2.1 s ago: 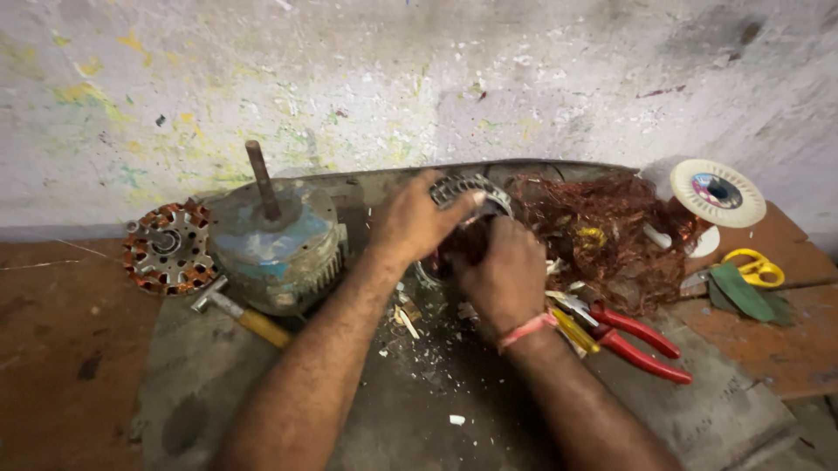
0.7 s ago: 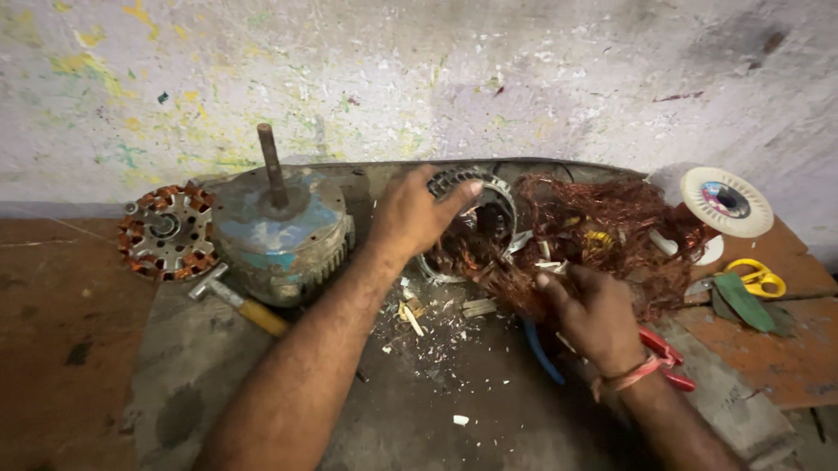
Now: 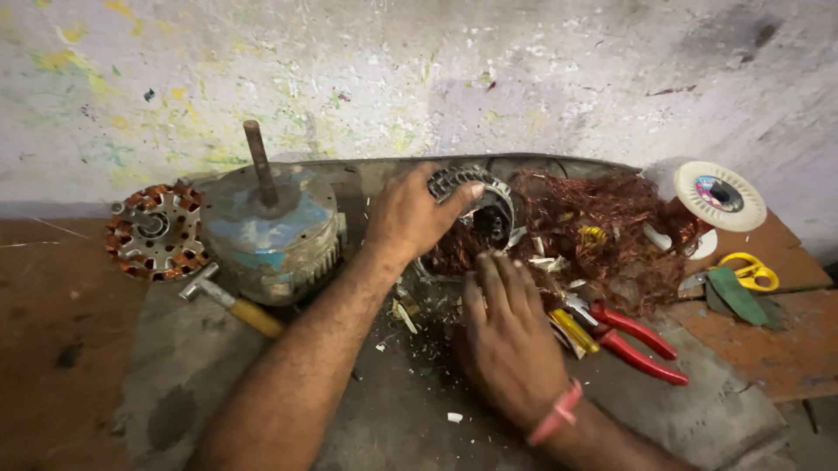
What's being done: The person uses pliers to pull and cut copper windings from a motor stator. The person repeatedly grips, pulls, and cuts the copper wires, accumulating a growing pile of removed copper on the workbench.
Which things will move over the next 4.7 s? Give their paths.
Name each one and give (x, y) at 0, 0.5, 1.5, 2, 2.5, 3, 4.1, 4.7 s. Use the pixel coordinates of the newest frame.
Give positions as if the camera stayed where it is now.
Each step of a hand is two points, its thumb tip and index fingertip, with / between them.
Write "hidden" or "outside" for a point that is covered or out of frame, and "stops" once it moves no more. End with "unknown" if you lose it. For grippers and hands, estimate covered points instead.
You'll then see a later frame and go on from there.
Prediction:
blue-handled pliers: (518, 344) (518, 344) (518, 344) (518, 344) (518, 344) (518, 344) hidden (507, 315)
bundle of copper wire: (466, 266) (509, 297) (479, 267) (466, 268) (471, 272) (477, 278) (459, 278) (472, 310)
left hand: (479, 192)/(433, 166) (471, 188)/(429, 167) (482, 195)/(435, 167) (487, 209)/(441, 172) (492, 210)/(443, 170) (494, 212)/(448, 172) (491, 217)/(450, 171) (482, 220)/(456, 175)
right hand: (468, 316)/(472, 266) (519, 255)/(517, 265) (490, 273)/(495, 265) (473, 314)/(489, 276) (465, 297)/(489, 255) (462, 309)/(477, 256) (429, 304)/(447, 251) (513, 337)/(539, 316)

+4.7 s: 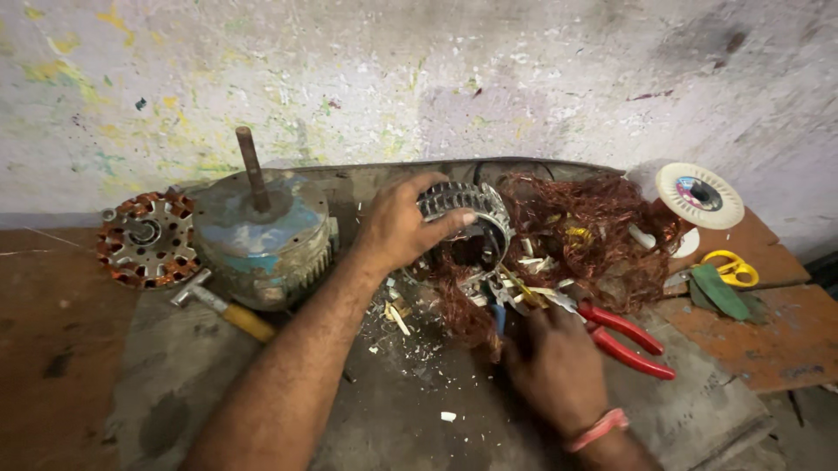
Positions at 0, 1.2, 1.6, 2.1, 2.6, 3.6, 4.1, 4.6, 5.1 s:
blue-handled pliers: (499, 314) (556, 290) (554, 302) (510, 314) (509, 314) (492, 296) (493, 285) (500, 273) (546, 296)
left hand: (472, 221)/(445, 177) (466, 216)/(441, 177) (467, 214)/(439, 176) (466, 217)/(441, 180) (466, 218)/(440, 179) (487, 230)/(451, 181) (490, 230)/(451, 178) (478, 219)/(446, 174) (477, 216)/(437, 175)
right hand: (506, 336)/(530, 314) (557, 329)/(543, 307) (575, 340)/(564, 333) (541, 345)/(527, 335) (535, 338)/(521, 334) (496, 330)/(486, 325) (499, 304)/(496, 296) (496, 291)/(490, 290) (558, 313)/(563, 314)

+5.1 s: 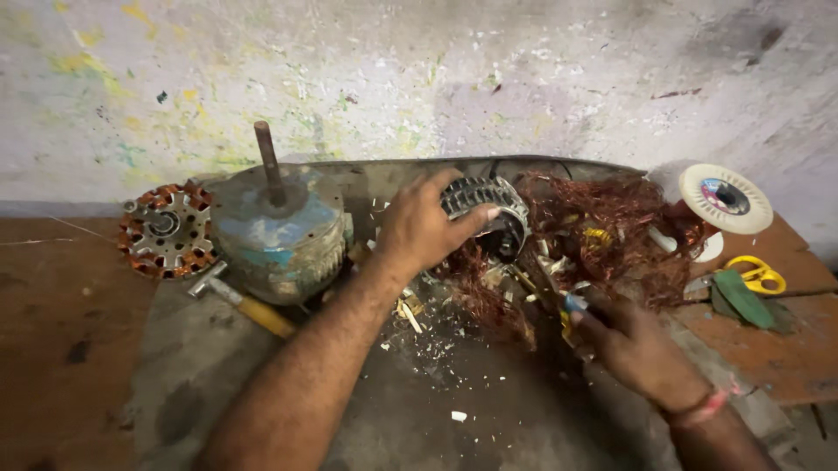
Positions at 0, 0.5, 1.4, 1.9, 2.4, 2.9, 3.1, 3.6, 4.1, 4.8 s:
motor stator in finned metal housing: (484, 216) (484, 215) (479, 210) (479, 211) (478, 210) (476, 213) (471, 226) (465, 227) stops
blue-handled pliers: (560, 298) (578, 328) (578, 328) (578, 328) (578, 328) (578, 328) (578, 328) (578, 328) (578, 328) (559, 317)
bundle of copper wire: (490, 301) (461, 286) (525, 282) (530, 274) (530, 263) (532, 253) (539, 253) (549, 255) (553, 253) (568, 281)
left hand: (493, 215)/(454, 173) (493, 214)/(448, 173) (487, 214)/(445, 178) (490, 212)/(445, 176) (489, 210)/(443, 173) (484, 203)/(440, 174) (466, 200)/(439, 182) (453, 200)/(408, 196) (449, 202)/(415, 200) (443, 189)/(407, 190)
right hand: (573, 315)/(578, 317) (458, 310)/(479, 273) (530, 286)/(541, 261) (456, 293)/(482, 270) (467, 272)/(484, 272) (490, 257)/(501, 257) (477, 267)/(499, 262) (486, 256)/(500, 263) (490, 255)/(498, 257) (579, 308)/(593, 302)

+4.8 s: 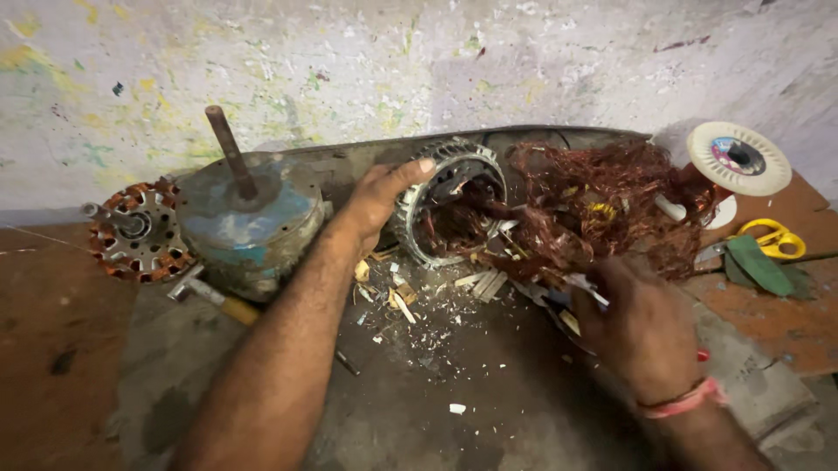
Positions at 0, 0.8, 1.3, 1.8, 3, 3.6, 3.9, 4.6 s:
motor stator in finned metal housing: (452, 203) (459, 204) (462, 213) (469, 214) (470, 217) (468, 213) (467, 209) (475, 205)
blue-handled pliers: (557, 298) (707, 312) (504, 318) (478, 273) (475, 267) (467, 267) (478, 266) (477, 285)
left hand: (425, 168)/(393, 172) (437, 180)/(406, 168) (441, 204)/(423, 175) (455, 205)/(437, 180) (455, 207)/(428, 174) (454, 201)/(422, 172) (448, 198)/(419, 171) (498, 224)/(456, 155)
right hand: (576, 289)/(591, 281) (725, 363)/(691, 334) (522, 370)/(523, 339) (493, 317)/(508, 310) (479, 274)/(466, 277) (481, 313)/(497, 307) (476, 291)/(474, 293) (469, 299)/(468, 309)

